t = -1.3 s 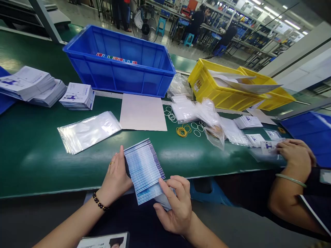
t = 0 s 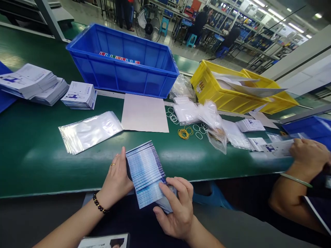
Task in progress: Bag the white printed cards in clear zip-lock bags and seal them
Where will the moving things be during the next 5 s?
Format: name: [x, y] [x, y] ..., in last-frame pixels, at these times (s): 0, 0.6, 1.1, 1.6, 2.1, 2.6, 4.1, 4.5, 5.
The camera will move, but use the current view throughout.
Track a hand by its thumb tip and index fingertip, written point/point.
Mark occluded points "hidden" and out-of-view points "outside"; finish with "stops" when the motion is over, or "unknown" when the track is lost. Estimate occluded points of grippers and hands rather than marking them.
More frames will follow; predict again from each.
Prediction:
right hand: [158, 205]/[160, 184] [155, 205]/[160, 177] [155, 203]/[160, 182] [153, 204]/[159, 177] [153, 202]/[159, 178] [150, 201]/[158, 171] [148, 200]/[156, 169] [147, 200]/[155, 170] [146, 198]/[154, 170]

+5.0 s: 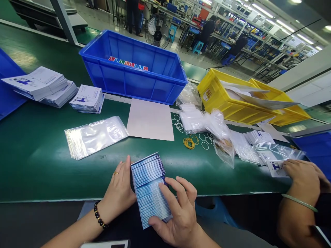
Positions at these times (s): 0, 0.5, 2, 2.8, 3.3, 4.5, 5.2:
left hand: [144, 185]/[130, 157] [144, 185]/[130, 158] [143, 183]/[128, 158] [141, 182]/[129, 157] [140, 181]/[128, 158] [138, 180]/[130, 157] [140, 181]/[132, 158]
right hand: [150, 217]/[160, 184] [151, 214]/[160, 180] [147, 213]/[160, 175] [147, 208]/[159, 175] [145, 207]/[158, 168] [143, 203]/[156, 165] [161, 177]/[160, 154]

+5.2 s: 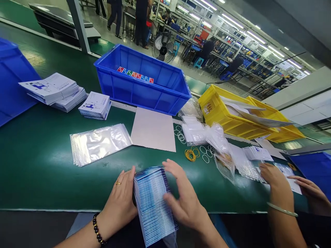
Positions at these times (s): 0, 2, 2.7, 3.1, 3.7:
stack of white printed cards: [154, 205] [160, 132] [162, 132] [166, 132] [166, 132]
clear zip-lock bag: hidden hidden hidden [107, 138] [140, 170]
right hand: [165, 191]/[165, 166] [173, 132]/[170, 129] [177, 134]/[179, 127] [177, 146]/[173, 141] [158, 154]/[152, 153]

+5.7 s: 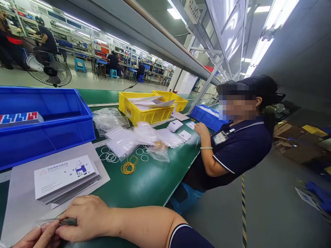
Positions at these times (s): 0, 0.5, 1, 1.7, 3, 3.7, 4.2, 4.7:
clear zip-lock bag: [54, 231] [56, 236] outside outside outside outside outside outside
white printed card: hidden hidden hidden hidden [70, 201] outside outside outside
right hand: [56, 233]/[56, 219] [59, 231]/[61, 228] [59, 221]/[63, 211] [74, 226]/[78, 232] [90, 178]/[91, 171] [72, 231]/[75, 234] [74, 218]/[74, 210] [71, 211]/[81, 210]

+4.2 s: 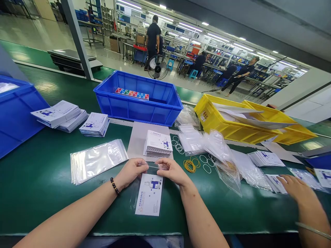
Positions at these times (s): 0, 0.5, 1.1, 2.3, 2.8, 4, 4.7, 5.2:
clear zip-lock bag: [147, 190] [148, 189] [148, 188] [149, 203] stops
white printed card: [149, 195] [150, 193] [150, 194] [152, 202] stops
clear zip-lock bag: hidden hidden hidden [102, 156] [129, 169] [141, 182] [148, 188] [147, 189]
left hand: [152, 165]/[147, 169] [150, 163]/[145, 168] [149, 163]/[145, 167] [124, 153]/[118, 158] [132, 162]/[127, 170] [150, 164]/[143, 170] [147, 164]/[150, 157] [153, 167]/[153, 163]
right hand: [157, 172]/[156, 166] [156, 166]/[159, 169] [157, 167]/[158, 171] [158, 161]/[159, 167] [148, 166]/[145, 166] [152, 164]/[150, 161] [171, 154]/[169, 153] [180, 146]/[176, 146]

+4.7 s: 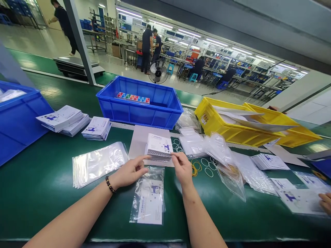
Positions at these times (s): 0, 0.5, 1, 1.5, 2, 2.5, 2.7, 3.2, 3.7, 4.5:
clear zip-lock bag: [149, 192] [149, 194] [152, 195] [150, 200] [146, 198] [147, 195] [148, 194] stops
white printed card: [160, 143] [160, 143] [174, 147] [164, 163] [145, 204] [146, 201] [146, 200] [150, 197] stops
clear zip-lock bag: hidden hidden hidden hidden hidden hidden hidden [98, 162] [113, 162] [141, 191]
left hand: [148, 168]/[151, 160] [153, 171]/[154, 166] [153, 177]/[150, 181] [152, 176]/[151, 182] [153, 174]/[154, 172] [152, 170]/[149, 173] [152, 170]/[149, 173] [136, 156]/[133, 162] [127, 161]/[121, 167] [152, 163]/[147, 170]
right hand: [172, 157]/[170, 156] [180, 149]/[177, 149] [184, 148]/[182, 149] [176, 155]/[175, 153] [157, 182]/[157, 183] [155, 173]/[158, 174] [154, 172]/[156, 174] [158, 167]/[157, 167] [151, 168]/[149, 171] [151, 169]/[146, 166]

